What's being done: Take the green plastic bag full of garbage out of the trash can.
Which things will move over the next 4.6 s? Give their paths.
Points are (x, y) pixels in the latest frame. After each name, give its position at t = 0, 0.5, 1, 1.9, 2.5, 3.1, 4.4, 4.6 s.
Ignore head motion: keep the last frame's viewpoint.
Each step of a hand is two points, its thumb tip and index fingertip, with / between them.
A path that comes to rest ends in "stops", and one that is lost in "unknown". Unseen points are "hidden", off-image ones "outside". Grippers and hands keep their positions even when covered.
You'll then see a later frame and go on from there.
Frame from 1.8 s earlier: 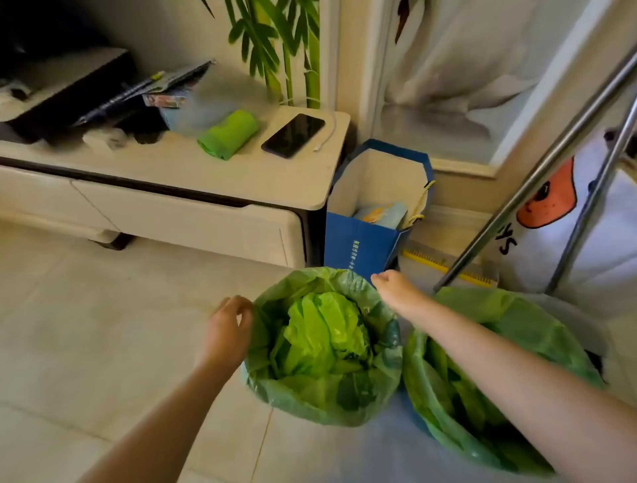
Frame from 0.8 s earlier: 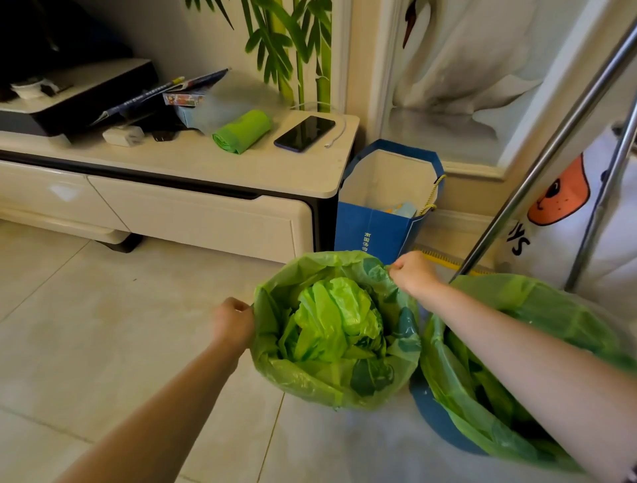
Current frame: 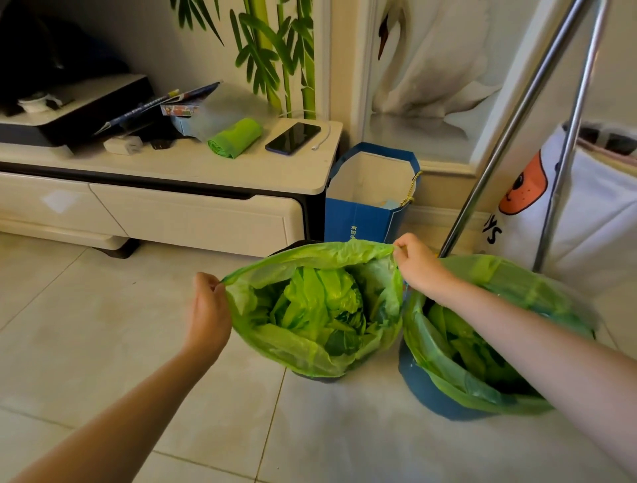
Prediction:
green lime-print garbage bag: (317, 309) (308, 330) (305, 317) (312, 298) (316, 254) hidden outside outside
left hand: (217, 283)/(220, 288) (241, 354)/(244, 351) (198, 291)/(201, 295) (217, 242)/(229, 248) (156, 88)/(178, 100) unknown
right hand: (396, 245)/(394, 251) (390, 326)/(396, 309) (414, 249)/(414, 258) (399, 241)/(409, 247) (422, 93)/(418, 113) unknown

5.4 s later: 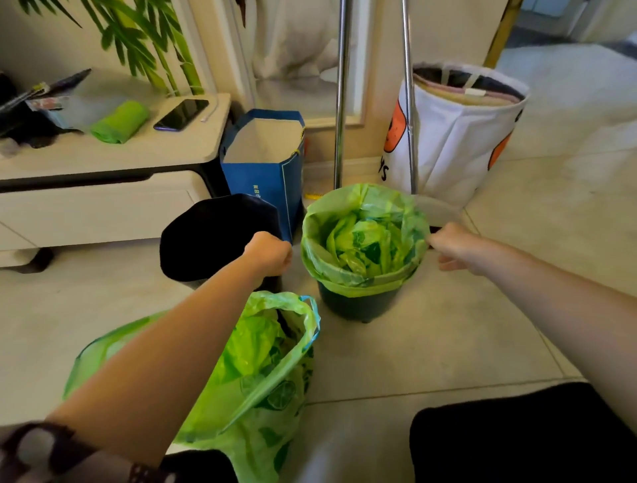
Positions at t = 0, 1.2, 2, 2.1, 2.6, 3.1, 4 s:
green lime-print garbage bag: (364, 241) (369, 232) (368, 226) (368, 229) (370, 202) (387, 142) (429, 308)
left hand: (288, 252)/(291, 255) (313, 253)/(314, 256) (276, 216)/(278, 217) (277, 225)/(277, 222) (276, 163)/(285, 164) (251, 28)/(254, 36) (274, 67)/(278, 81)
right hand: (421, 238)/(429, 242) (421, 220)/(428, 224) (445, 193)/(450, 196) (445, 192)/(450, 201) (464, 142)/(459, 139) outside/(541, 13) outside

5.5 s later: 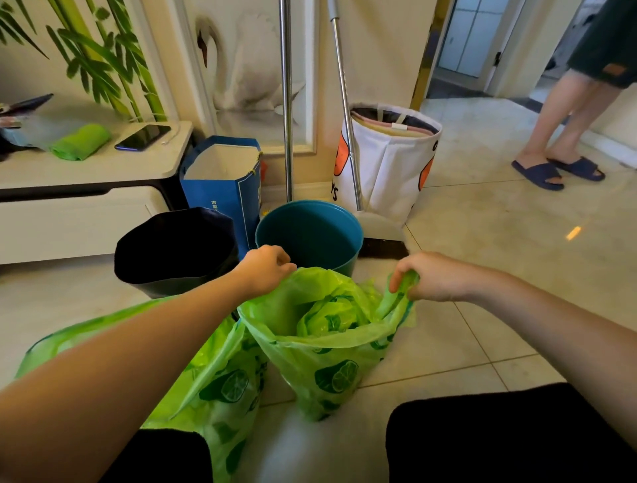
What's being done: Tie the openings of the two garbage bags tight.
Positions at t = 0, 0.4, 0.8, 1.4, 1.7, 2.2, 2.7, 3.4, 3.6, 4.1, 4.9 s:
green lime-print garbage bag: (326, 337) (326, 334) (320, 330) (320, 329) (326, 327) (336, 321) (331, 324) (331, 334) (334, 333) (339, 343) (339, 341)
left hand: (296, 263)/(288, 259) (286, 266)/(289, 264) (265, 241)/(266, 246) (263, 232)/(268, 240) (260, 215)/(266, 222) (273, 167)/(282, 171) (290, 153)/(297, 158) (337, 203)/(326, 196) (338, 253)/(325, 221) (395, 283)/(380, 247) (337, 292)/(339, 284)
right hand: (407, 298)/(388, 294) (411, 307)/(393, 303) (397, 280)/(397, 285) (401, 281)/(398, 279) (397, 238)/(391, 242) (401, 174)/(387, 170) (364, 167)/(361, 167) (337, 205)/(335, 202) (345, 197)/(342, 198) (342, 194)/(331, 194) (369, 162)/(360, 160)

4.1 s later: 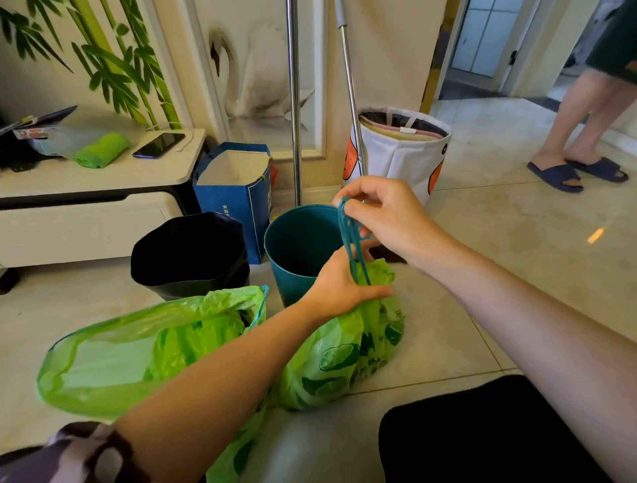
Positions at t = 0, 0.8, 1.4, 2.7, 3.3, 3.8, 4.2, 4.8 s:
green lime-print garbage bag: (340, 347) (340, 344) (328, 343) (327, 349) (326, 349) (325, 347) (321, 355) (316, 361)
left hand: (397, 288)/(383, 253) (340, 296)/(343, 288) (307, 262)/(313, 264) (324, 295)/(329, 294) (324, 275)/(326, 289) (320, 257)/(328, 268) (319, 268)/(322, 273) (306, 286)/(308, 280)
right hand: (344, 201)/(333, 202) (369, 170)/(360, 168) (357, 177)/(355, 195) (377, 189)/(362, 191) (337, 252)/(335, 244) (342, 253)/(339, 263) (335, 289)/(336, 303) (314, 289)/(303, 279)

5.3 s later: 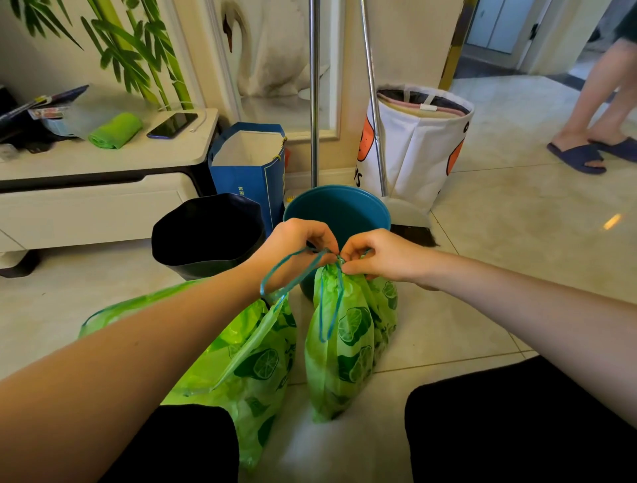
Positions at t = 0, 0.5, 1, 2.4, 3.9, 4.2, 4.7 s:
green lime-print garbage bag: (239, 359) (239, 359) (239, 359) (239, 359) (202, 364) (199, 361) (193, 358)
left hand: (334, 260)/(335, 255) (330, 253)/(330, 247) (342, 255)/(333, 252) (330, 276)/(333, 273) (102, 326)/(82, 305) (96, 317)/(99, 324) (79, 293)/(89, 298)
right hand: (339, 270)/(340, 267) (343, 254)/(338, 257) (343, 253)/(340, 252) (401, 224)/(402, 234) (275, 280)/(294, 271) (281, 276)/(285, 275) (286, 240)/(286, 249)

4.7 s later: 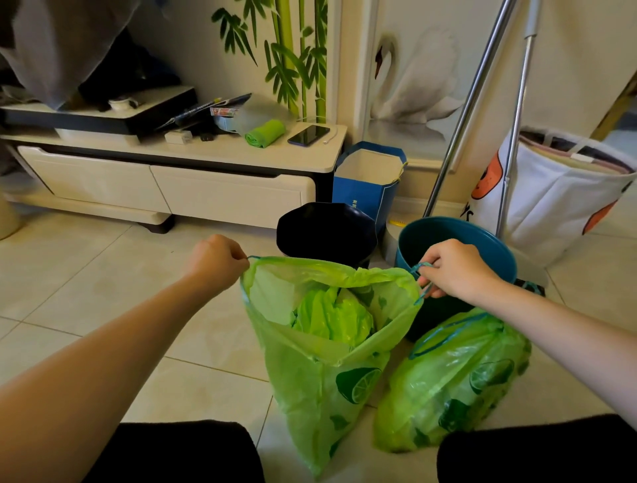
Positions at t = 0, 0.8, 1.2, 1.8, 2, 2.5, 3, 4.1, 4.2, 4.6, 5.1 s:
green lime-print garbage bag: (326, 349) (340, 353) (352, 370) (378, 388) (378, 389) (378, 395) (383, 397) (400, 388) (408, 387) (384, 378) (377, 383)
left hand: (239, 262)/(246, 268) (267, 221)/(270, 230) (303, 196)/(307, 206) (345, 178)/(350, 182) (355, 189)/(366, 190) (382, 215)/(383, 205) (393, 312)/(381, 268) (373, 316)/(379, 293) (377, 286)/(381, 272) (360, 267)/(365, 270) (359, 278)/(351, 292)
right hand: (422, 264)/(419, 273) (429, 219)/(422, 223) (411, 196)/(400, 201) (392, 176)/(397, 171) (393, 186)/(395, 180) (382, 215)/(383, 195) (384, 207)/(384, 192) (406, 179)/(406, 152) (408, 174)/(410, 144) (410, 188)/(411, 160) (417, 190)/(410, 179)

